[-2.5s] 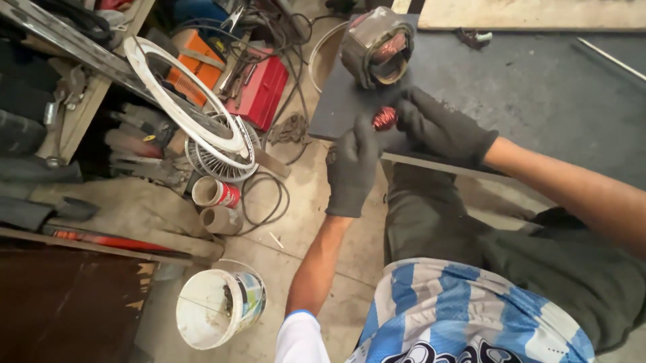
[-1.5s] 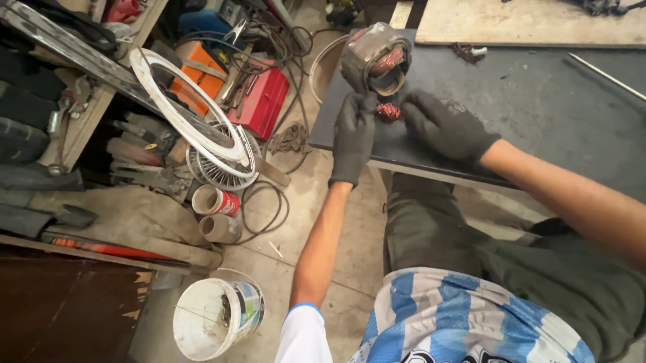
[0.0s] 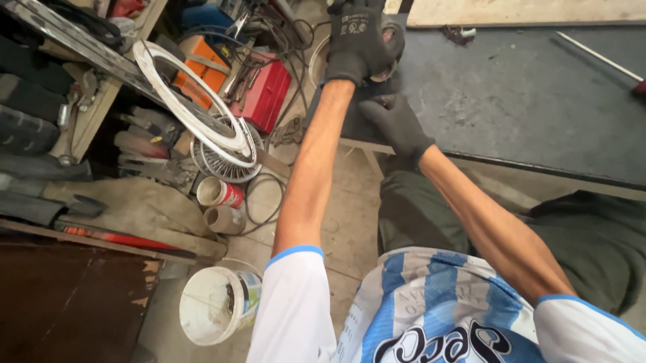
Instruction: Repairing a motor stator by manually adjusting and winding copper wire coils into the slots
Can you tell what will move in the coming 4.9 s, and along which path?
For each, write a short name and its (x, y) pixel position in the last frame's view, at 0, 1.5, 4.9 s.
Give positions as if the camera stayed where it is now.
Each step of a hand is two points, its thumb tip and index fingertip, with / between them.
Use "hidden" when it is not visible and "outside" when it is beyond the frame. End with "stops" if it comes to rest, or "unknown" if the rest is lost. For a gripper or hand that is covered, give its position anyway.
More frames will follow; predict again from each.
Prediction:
motor stator with copper windings: (382, 50) (385, 83) (392, 78)
small copper wire bundle: (385, 102) (420, 111) hidden
left hand: (401, 26)/(388, 1) (339, 66)/(353, 68) (361, 79)/(343, 64)
right hand: (362, 104)/(385, 114) (406, 122)/(406, 104) unknown

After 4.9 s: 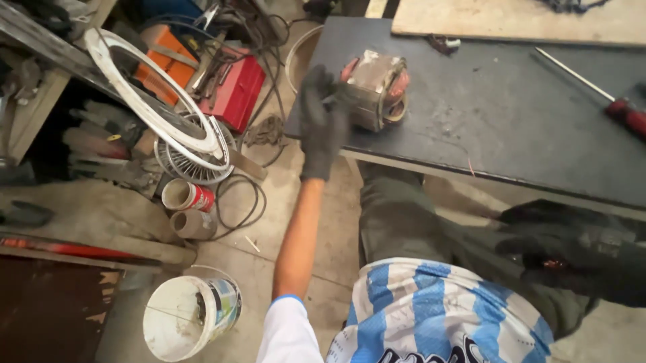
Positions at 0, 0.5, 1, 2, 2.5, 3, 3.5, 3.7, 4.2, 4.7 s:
motor stator with copper windings: (376, 91) (365, 84) (359, 88) stops
small copper wire bundle: hidden (532, 279) (495, 289) (423, 307) (399, 276) (389, 261) (367, 260) (362, 257) (340, 237) (327, 224)
left hand: (345, 91)/(325, 73) (354, 109)/(343, 49) (411, 263)/(401, 262) (400, 282)/(404, 275) (394, 304)/(386, 298) (379, 282)/(380, 280) (362, 276)/(366, 264) (356, 267)/(360, 253) (345, 247)/(344, 229) (322, 232)/(316, 205)

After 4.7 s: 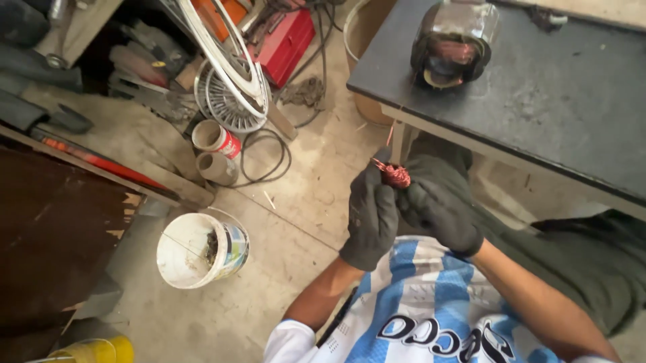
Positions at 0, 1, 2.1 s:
small copper wire bundle: (394, 175) (387, 152) (397, 143)
left hand: (391, 181)/(388, 154) (393, 152)/(392, 137) (413, 155)/(392, 120)
right hand: (412, 180)/(411, 203) (411, 155)/(419, 178) (425, 161)/(418, 141)

